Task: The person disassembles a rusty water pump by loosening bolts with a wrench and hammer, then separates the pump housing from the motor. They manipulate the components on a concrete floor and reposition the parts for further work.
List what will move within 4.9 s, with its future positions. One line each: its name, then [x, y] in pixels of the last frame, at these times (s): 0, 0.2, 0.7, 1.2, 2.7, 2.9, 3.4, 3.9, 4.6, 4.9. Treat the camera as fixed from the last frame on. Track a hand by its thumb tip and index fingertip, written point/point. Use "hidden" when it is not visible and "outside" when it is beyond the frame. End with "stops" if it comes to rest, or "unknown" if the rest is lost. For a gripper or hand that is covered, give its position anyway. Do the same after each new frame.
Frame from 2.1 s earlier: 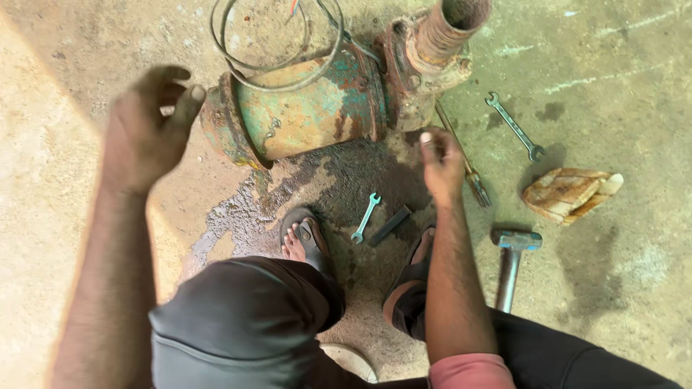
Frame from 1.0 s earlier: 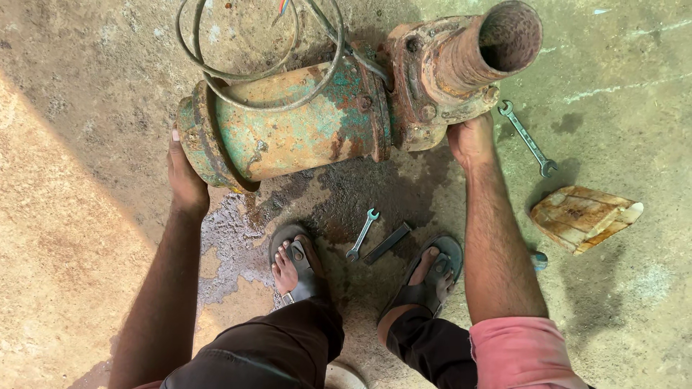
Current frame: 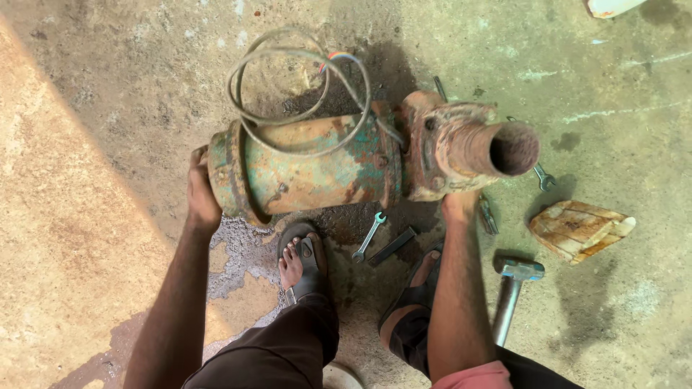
rusty water pump: [351, 160] [344, 187] [340, 157] [323, 57] [330, 65] stops
left hand: [201, 153]/[224, 143] [192, 182]/[215, 166] [183, 132]/[212, 139] [187, 89]/[183, 62] [174, 17]/outside [269, 83]/[253, 46] [296, 151]/[270, 112] [279, 145]/[284, 118] [271, 139]/[282, 116] [270, 137]/[277, 115]
right hand: [459, 154]/[470, 141] [469, 176]/[465, 163] [463, 150]/[454, 140] [437, 70]/[437, 64] [445, 204]/[445, 182] [453, 221]/[455, 200] [454, 227]/[450, 205] [376, 210]/[361, 200] [379, 206]/[363, 190] [375, 206]/[358, 194]

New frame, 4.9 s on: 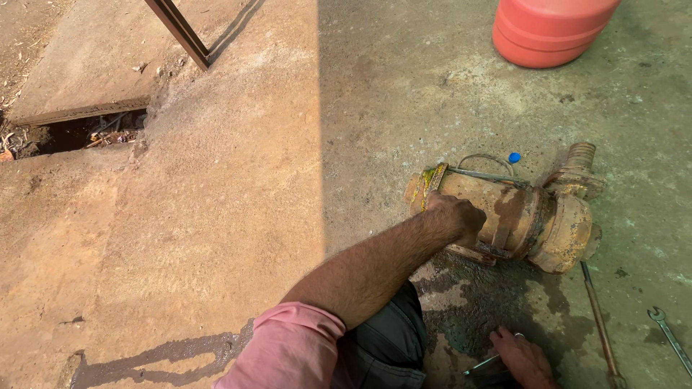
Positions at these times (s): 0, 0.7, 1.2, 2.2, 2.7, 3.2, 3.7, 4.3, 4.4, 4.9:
small open-ended wrench: [489, 360] [543, 307] [563, 260] [556, 250] hidden hidden hidden hidden [543, 290] [513, 306]
left hand: [459, 239]/[465, 229] [477, 244]/[462, 226] [472, 244]/[464, 230] [466, 249]/[457, 238] [469, 244]/[471, 232] [465, 238]/[471, 228] [486, 231]/[485, 229] [548, 265]/[552, 265] [541, 256]/[547, 258] [527, 327]/[510, 337]
right hand: [501, 347]/[486, 328] [525, 281]/[529, 286] [565, 266]/[568, 270] [559, 256]/[569, 251] [546, 261]/[551, 249] [534, 255]/[545, 246] [531, 192]/[557, 204] [568, 185]/[564, 192] [556, 188]/[561, 184] [612, 386]/[621, 386]

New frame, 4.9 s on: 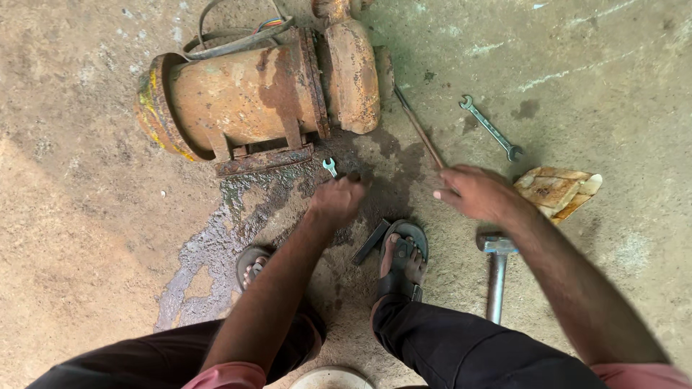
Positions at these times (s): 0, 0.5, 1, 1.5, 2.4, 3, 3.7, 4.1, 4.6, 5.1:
small open-ended wrench: [337, 177] [330, 184] [336, 125] [302, 124] [317, 120] [328, 110] hidden hidden hidden hidden
blue-headed hammer: [497, 268] [497, 268] [497, 268] [497, 268] [505, 267] [495, 245] [433, 109] [431, 104] [425, 104] [425, 105]
left hand: [362, 182]/[355, 197] [356, 200]/[353, 190] [347, 131]/[337, 125] [317, 123]/[314, 117] [336, 126]/[324, 118] [344, 123]/[328, 111] [335, 123]/[334, 107] [335, 125]/[328, 121] [328, 128]/[331, 106] [325, 126]/[330, 104]
right hand: [435, 196]/[442, 187] [460, 247]/[460, 243] [445, 235]/[444, 231] [440, 241]/[440, 237] [476, 268]/[511, 265] [473, 257]/[470, 263] [398, 169]/[404, 116] [396, 167]/[401, 116] [393, 163]/[393, 107] [394, 173]/[393, 113]

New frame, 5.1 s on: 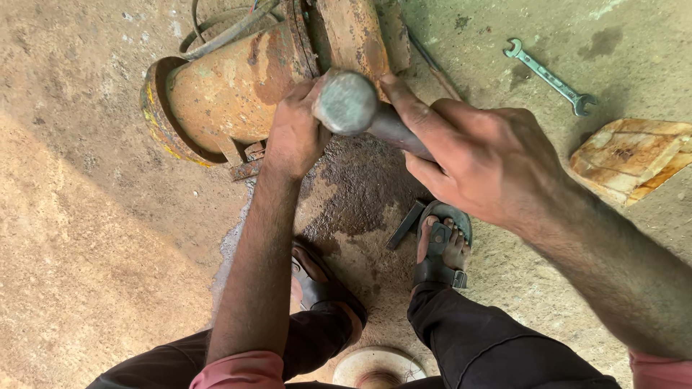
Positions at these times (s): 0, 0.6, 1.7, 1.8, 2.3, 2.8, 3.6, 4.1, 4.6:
blue-headed hammer: [385, 123] [404, 127] [424, 103] [410, 104] [422, 115] [407, 87] [388, 110] [382, 112] [385, 105]
left hand: [335, 105]/[336, 78] [339, 103]/[336, 85] [345, 102]/[339, 94] [346, 102]/[343, 86] [337, 106]/[339, 91] [343, 102]/[339, 96] [343, 103]/[342, 83] [340, 106]/[341, 91] [348, 100]/[345, 83]
right hand: [412, 157]/[400, 86] [418, 148]/[417, 78] [406, 125]/[411, 58] [402, 125]/[397, 53] [409, 138]/[408, 68] [409, 118]/[412, 47] [416, 147]/[410, 84] [419, 149]/[407, 89] [418, 146]/[413, 76]

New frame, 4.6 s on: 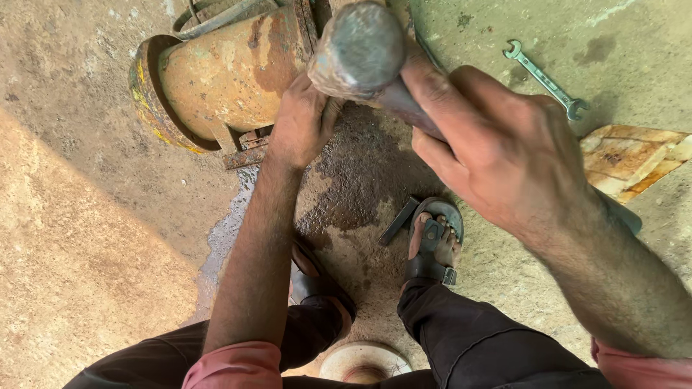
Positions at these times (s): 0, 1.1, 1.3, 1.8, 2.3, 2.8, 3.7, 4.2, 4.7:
blue-headed hammer: [398, 97] [416, 116] [439, 76] [425, 85] [438, 81] [422, 93] [483, 64] [493, 67] [472, 68]
right hand: [423, 141]/[426, 69] [422, 144]/[425, 86] [438, 107]/[435, 50] [432, 105]/[433, 55] [447, 105]/[454, 58] [425, 122]/[421, 66] [458, 78]/outside [453, 87]/[460, 22] [452, 89]/[449, 2]

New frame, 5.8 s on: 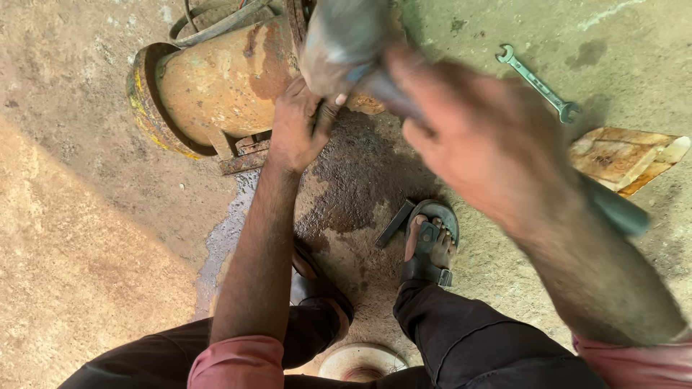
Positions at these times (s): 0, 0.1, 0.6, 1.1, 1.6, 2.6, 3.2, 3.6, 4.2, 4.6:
blue-headed hammer: [384, 86] [384, 95] [378, 108] [389, 86] [373, 85] [378, 129] [369, 143] [495, 132] [460, 162] [429, 156]
left hand: [345, 92]/[341, 91] [342, 97]/[339, 87] [343, 96]/[339, 83] [344, 96]/[341, 83] [342, 97]/[337, 86] [339, 123]/[345, 105] [332, 131]/[336, 119] [315, 150]/[327, 118] [334, 124]/[335, 123] [340, 137]/[322, 115]
right hand: [419, 109]/[413, 48] [413, 126]/[402, 60] [413, 126]/[396, 68] [414, 117]/[399, 41] [408, 104]/[389, 43] [409, 144]/[390, 97] [393, 166]/[385, 114] [470, 152]/[496, 143] [442, 187]/[455, 170] [415, 178]/[446, 120]

